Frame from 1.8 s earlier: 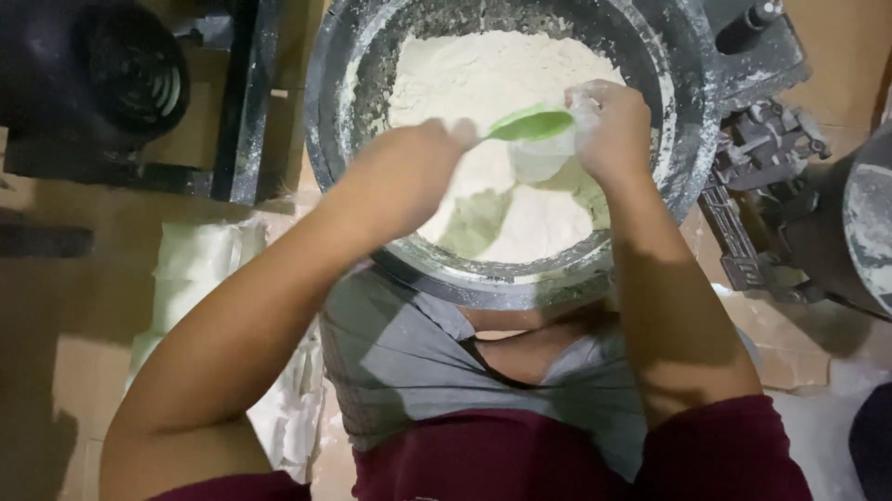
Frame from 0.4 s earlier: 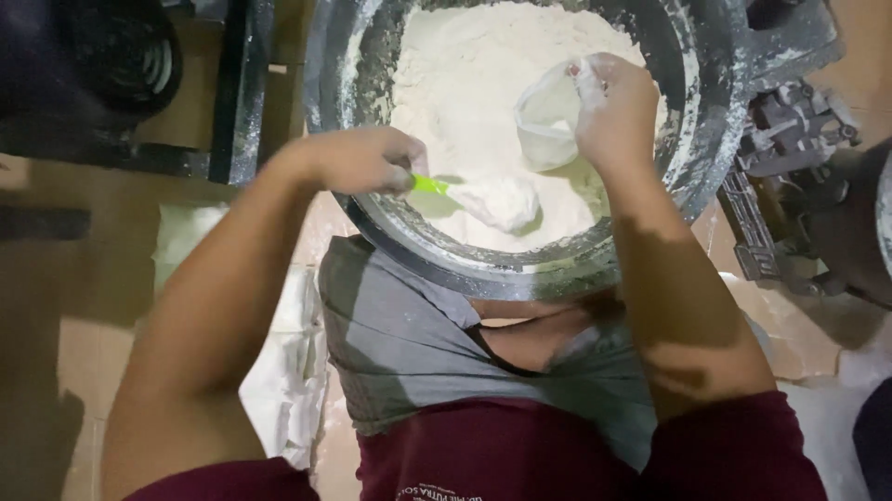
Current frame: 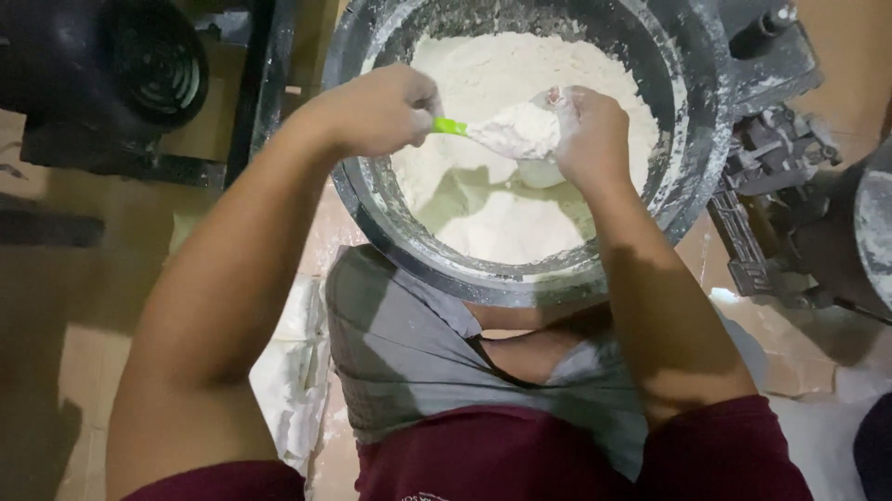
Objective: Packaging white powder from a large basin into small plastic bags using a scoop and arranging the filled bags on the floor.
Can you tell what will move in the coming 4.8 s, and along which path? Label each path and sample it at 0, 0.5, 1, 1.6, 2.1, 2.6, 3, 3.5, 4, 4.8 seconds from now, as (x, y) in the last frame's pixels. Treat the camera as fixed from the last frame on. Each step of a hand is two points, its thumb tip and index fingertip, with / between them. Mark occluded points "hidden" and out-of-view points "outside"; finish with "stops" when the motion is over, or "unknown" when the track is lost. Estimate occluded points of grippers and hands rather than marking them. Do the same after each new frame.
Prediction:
green plastic scoop: (481, 132) (484, 137) (487, 141) (488, 239) (481, 200) (532, 124) (490, 143) (442, 166) (460, 168) (460, 168)
small clear plastic bag: (544, 150) (569, 111) (568, 143) (561, 149) (568, 144) (566, 156) (587, 139) (565, 144) (581, 138) (583, 124)
left hand: (413, 128)/(426, 133) (550, 123)/(540, 118) (419, 170)/(426, 162) (455, 230)/(466, 234) (419, 186)/(423, 195) (493, 103)/(484, 104) (572, 131)/(558, 138) (411, 188)/(410, 178) (547, 132)/(556, 124) (551, 88)/(536, 85)
right hand: (572, 110)/(557, 104) (561, 117)/(558, 107) (599, 102)/(595, 103) (596, 107)/(585, 112) (598, 104)/(592, 107) (590, 111)/(582, 109) (594, 107)/(592, 98) (598, 114)/(594, 113) (629, 121)/(622, 105) (673, 83)/(646, 72)

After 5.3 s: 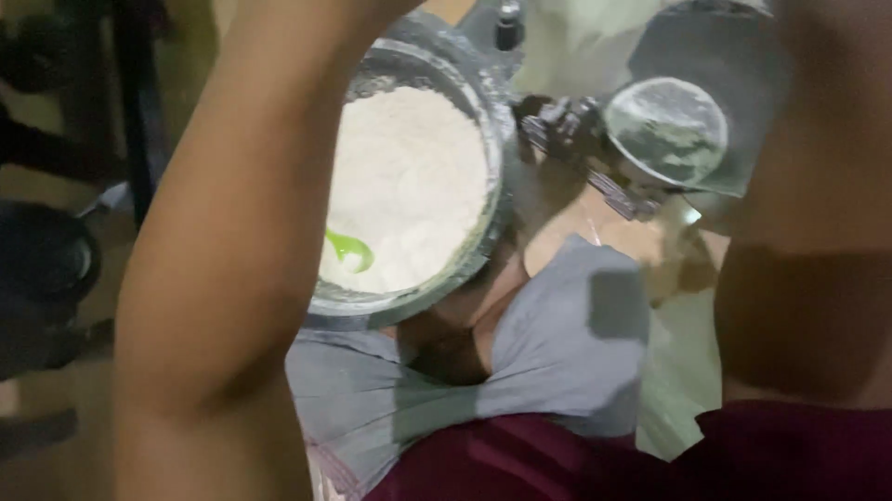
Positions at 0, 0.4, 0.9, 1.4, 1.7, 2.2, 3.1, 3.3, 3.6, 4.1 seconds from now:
small clear plastic bag: (533, 141) (708, 98) (690, 104) (676, 106) (617, 33) (171, 315) outside outside outside outside
left hand: (528, 49)/(516, 48) (691, 28)/(671, 35) (614, 111)/(677, 22) (629, 109)/(628, 108) (532, 55)/(539, 53) (80, 387)/(97, 372) outside outside outside outside
right hand: outside/(679, 0) (803, 50)/(790, 38) (792, 48)/(780, 43) (706, 124)/(711, 122) (672, 23)/outside (231, 260)/(221, 256) outside outside outside outside

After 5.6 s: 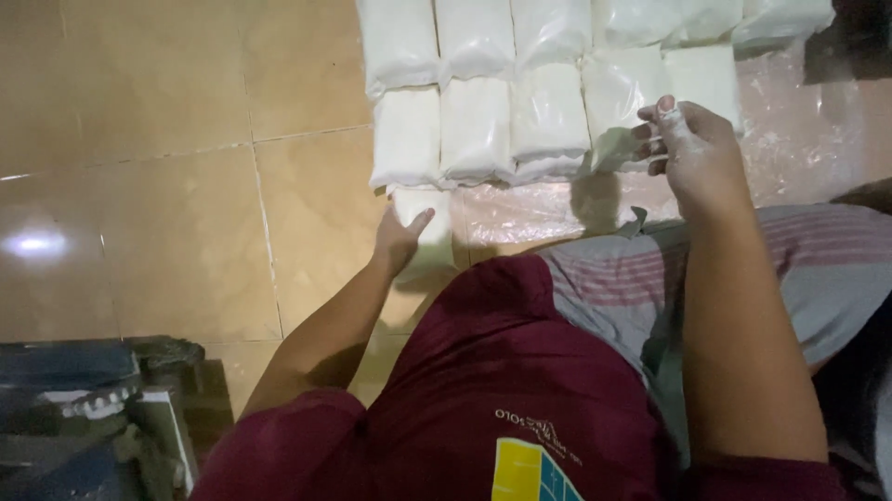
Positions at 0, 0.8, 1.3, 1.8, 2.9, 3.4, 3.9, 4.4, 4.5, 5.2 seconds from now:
green plastic scoop: outside outside outside (841, 278) outside (887, 349) outside outside stops
small clear plastic bag: (425, 230) (440, 209) hidden hidden hidden hidden hidden hidden hidden hidden
left hand: (429, 210)/(417, 198) (463, 234)/(428, 189) outside outside outside outside outside outside outside outside
right hand: (671, 94)/(645, 112) (803, 87)/(759, 96) outside outside outside outside outside outside outside outside

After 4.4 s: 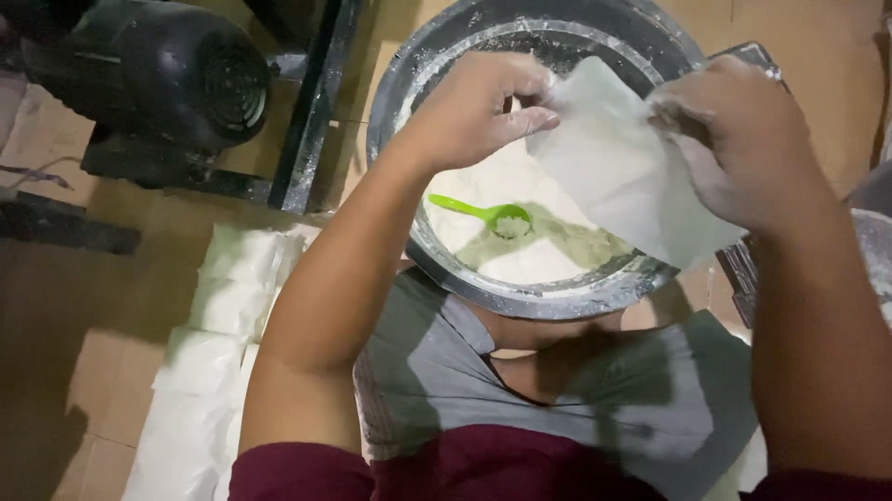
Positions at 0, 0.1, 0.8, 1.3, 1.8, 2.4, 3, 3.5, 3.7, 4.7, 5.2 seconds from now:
green plastic scoop: (486, 214) (486, 214) (486, 214) (486, 214) (486, 214) (482, 193) (520, 147) (515, 195) (503, 192) (504, 163) (506, 141)
small clear plastic bag: (627, 164) (605, 156) (522, 176) (533, 176) (560, 166) (612, 152) (657, 132) (607, 128) (586, 137) (557, 160) (543, 186)
left hand: (544, 123)/(530, 111) (526, 109)/(514, 107) (504, 133)/(491, 137) (502, 179)/(512, 186) (467, 166)/(474, 153) (452, 185)/(445, 189) (496, 162)/(496, 161) (484, 212)/(482, 217) (459, 208)/(459, 214) (528, 172)/(522, 177) (451, 184)/(457, 187)
right hand: (681, 137)/(658, 109) (646, 109)/(638, 78) (555, 177)/(569, 169) (558, 169)/(564, 160) (575, 156)/(573, 171) (643, 141)/(632, 158) (725, 95)/(739, 87) (661, 85)/(669, 84) (641, 109)/(637, 95) (559, 151)/(551, 158) (565, 164)/(575, 169)

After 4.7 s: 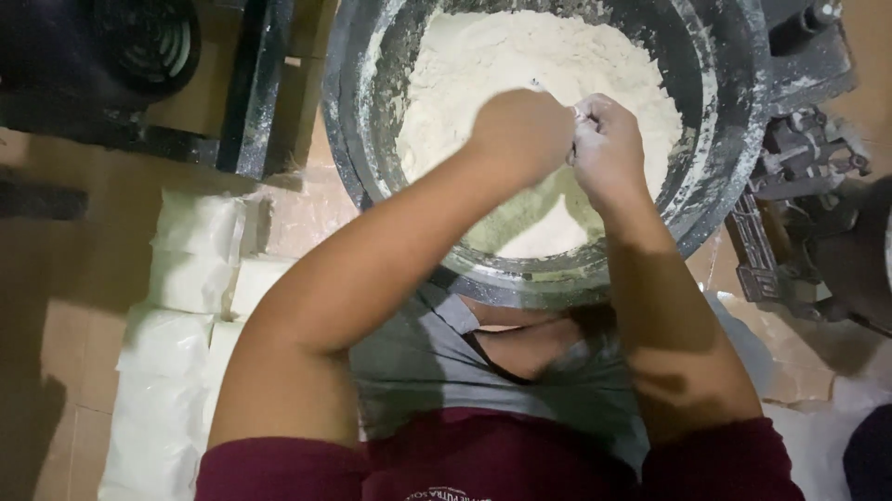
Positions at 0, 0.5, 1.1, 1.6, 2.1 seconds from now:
green plastic scoop: (504, 152) (508, 129) (493, 188) (490, 200) (524, 130)
small clear plastic bag: (574, 128) (554, 154) (591, 123) (582, 139) (571, 146)
left hand: (540, 141)/(532, 146) (449, 157)/(455, 159) (451, 191)/(466, 193) (437, 193)/(448, 201) (479, 123)/(482, 128)
right hand: (577, 117)/(567, 125) (581, 130)/(592, 136) (629, 76)/(628, 69) (614, 106)/(613, 102) (601, 103)/(599, 108)

